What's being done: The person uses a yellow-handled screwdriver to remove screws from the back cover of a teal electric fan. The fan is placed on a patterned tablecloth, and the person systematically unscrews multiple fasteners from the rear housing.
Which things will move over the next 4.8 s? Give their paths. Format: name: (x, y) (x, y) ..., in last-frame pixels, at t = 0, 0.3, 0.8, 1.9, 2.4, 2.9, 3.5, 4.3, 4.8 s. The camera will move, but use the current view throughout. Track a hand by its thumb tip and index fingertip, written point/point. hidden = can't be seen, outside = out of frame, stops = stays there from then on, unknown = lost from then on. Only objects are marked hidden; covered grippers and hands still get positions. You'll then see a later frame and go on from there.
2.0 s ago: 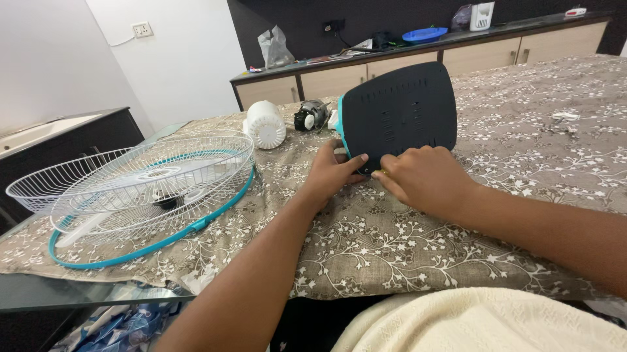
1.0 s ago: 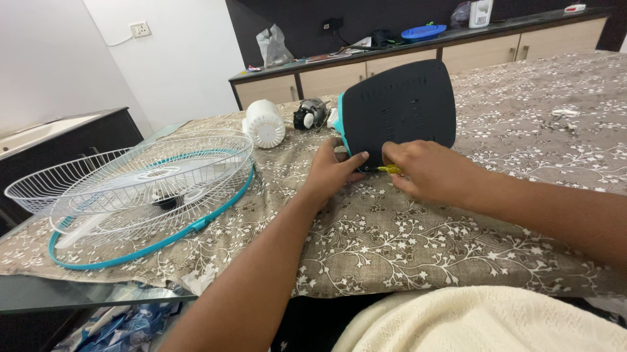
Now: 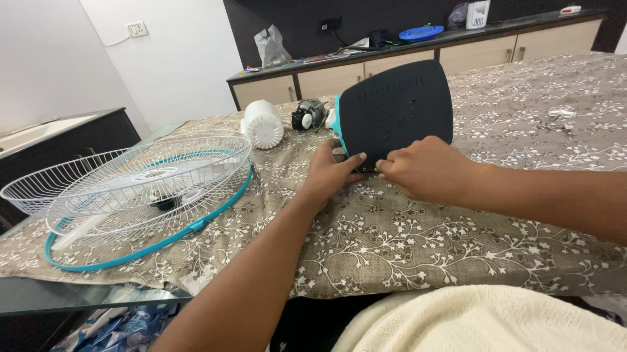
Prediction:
yellow-handled screwdriver: (381, 170) (379, 172) (387, 170) (381, 173) (387, 172) (388, 172) (382, 174) (432, 148) (603, 113)
right hand: (387, 180)/(385, 168) (383, 178)/(397, 182) (387, 180)/(391, 168) (385, 181)/(383, 175) (384, 174)/(388, 175) (388, 181)/(384, 170) (387, 183)/(384, 174) (433, 160)/(437, 163) (578, 131)/(579, 122)

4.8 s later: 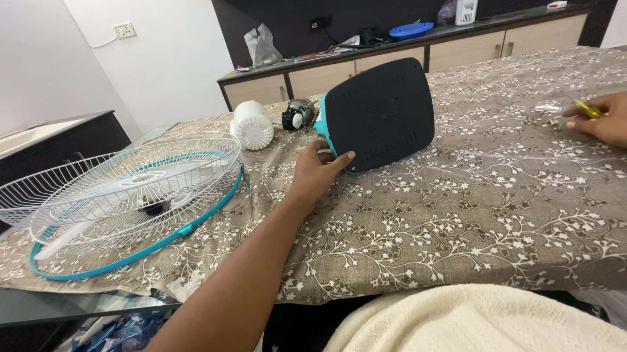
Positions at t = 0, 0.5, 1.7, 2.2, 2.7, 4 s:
yellow-handled screwdriver: (587, 109) (577, 115) (387, 147) (392, 144) (393, 142) (451, 94)
left hand: (351, 156)/(334, 147) (354, 155)/(333, 145) (336, 98)/(339, 82) (328, 100)/(336, 89) (338, 106)/(333, 89) (330, 109)/(330, 93)
right hand: (563, 126)/(565, 118) (557, 129)/(561, 123) (373, 164)/(371, 157) (378, 159)/(372, 153) (379, 156)/(374, 153) (426, 98)/(434, 97)

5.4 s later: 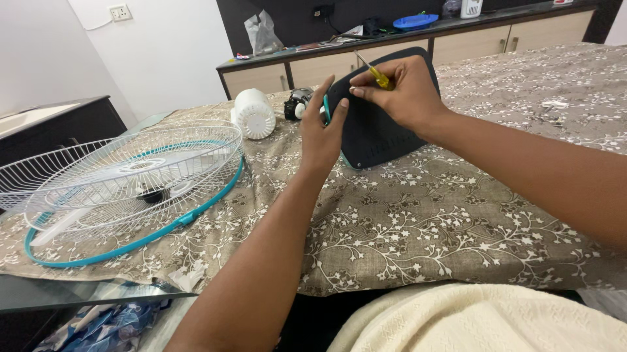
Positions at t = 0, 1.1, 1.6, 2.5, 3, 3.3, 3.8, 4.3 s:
yellow-handled screwdriver: (378, 76) (362, 78) (358, 93) (380, 85) (383, 83) (382, 82) (368, 81) (368, 80)
right hand: (356, 93)/(353, 85) (344, 92)/(347, 86) (346, 95)/(349, 86) (376, 95)/(377, 83) (379, 87)/(380, 78) (372, 89)/(374, 78) (371, 93)/(372, 67) (376, 94)/(379, 68)

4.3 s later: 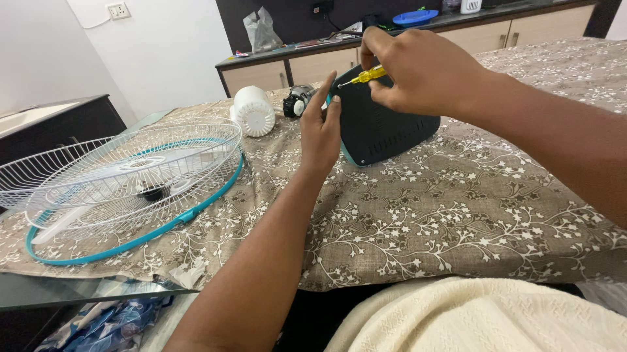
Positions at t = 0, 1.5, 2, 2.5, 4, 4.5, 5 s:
yellow-handled screwdriver: (368, 75) (368, 74) (369, 75) (371, 72) (367, 74) (368, 73) (356, 80)
right hand: (376, 90)/(379, 63) (376, 87)/(381, 59) (377, 85)/(383, 56) (370, 83)/(388, 61) (375, 88)/(381, 58) (362, 82)/(383, 68) (363, 88)/(382, 74)

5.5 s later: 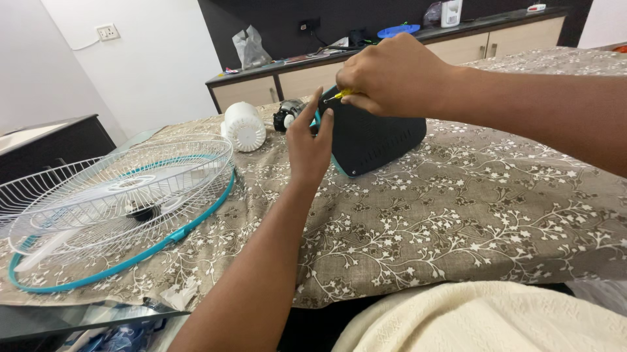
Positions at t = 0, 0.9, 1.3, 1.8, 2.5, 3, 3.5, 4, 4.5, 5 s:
yellow-handled screwdriver: (344, 94) (342, 97) (342, 101) (338, 103) (356, 90) (346, 94) (350, 89) (349, 93) (342, 94) (371, 102)
left hand: (330, 111)/(319, 84) (331, 110)/(321, 85) (330, 112)/(321, 88) (329, 112)/(318, 90) (332, 111)/(319, 86) (343, 118)/(323, 86) stops
right hand: (348, 104)/(353, 87) (350, 107)/(358, 93) (350, 112)/(364, 103) (347, 107)/(349, 106) (363, 98)/(354, 89) (366, 97)/(348, 85) (366, 94)/(357, 85) (365, 97)/(352, 87) (349, 103)/(367, 96) (369, 110)/(373, 107)

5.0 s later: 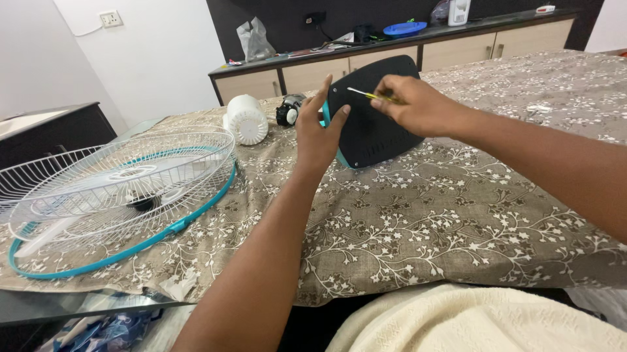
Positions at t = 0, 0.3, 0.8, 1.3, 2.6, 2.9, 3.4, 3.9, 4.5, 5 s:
teal fan body with black base cover: (377, 111) (363, 113) (363, 112) (361, 114) (352, 106) stops
yellow-handled screwdriver: (378, 97) (487, 111) (564, 117) (564, 120) (474, 141) (421, 123) (431, 135) (424, 139) (415, 142) (414, 142)
small silver screw: (357, 164) (331, 163) (331, 163) hidden (300, 133) (304, 136) (305, 132) stops
small silver screw: (335, 90) (315, 88) (312, 91) (311, 92) (316, 57) (315, 59) (319, 57) stops
left hand: (348, 109)/(330, 74) (328, 108)/(303, 76) (346, 118)/(301, 103) (348, 158)/(319, 125) (330, 118)/(312, 125) (354, 141)/(335, 136) stops
right hand: (376, 104)/(380, 102) (481, 122)/(483, 120) (548, 137)/(561, 124) (546, 138)/(557, 132) (450, 159)/(446, 152) (397, 148)/(395, 142) (408, 156)/(406, 150) (402, 159)/(401, 153) (397, 157)/(401, 152) (420, 149)/(414, 142)

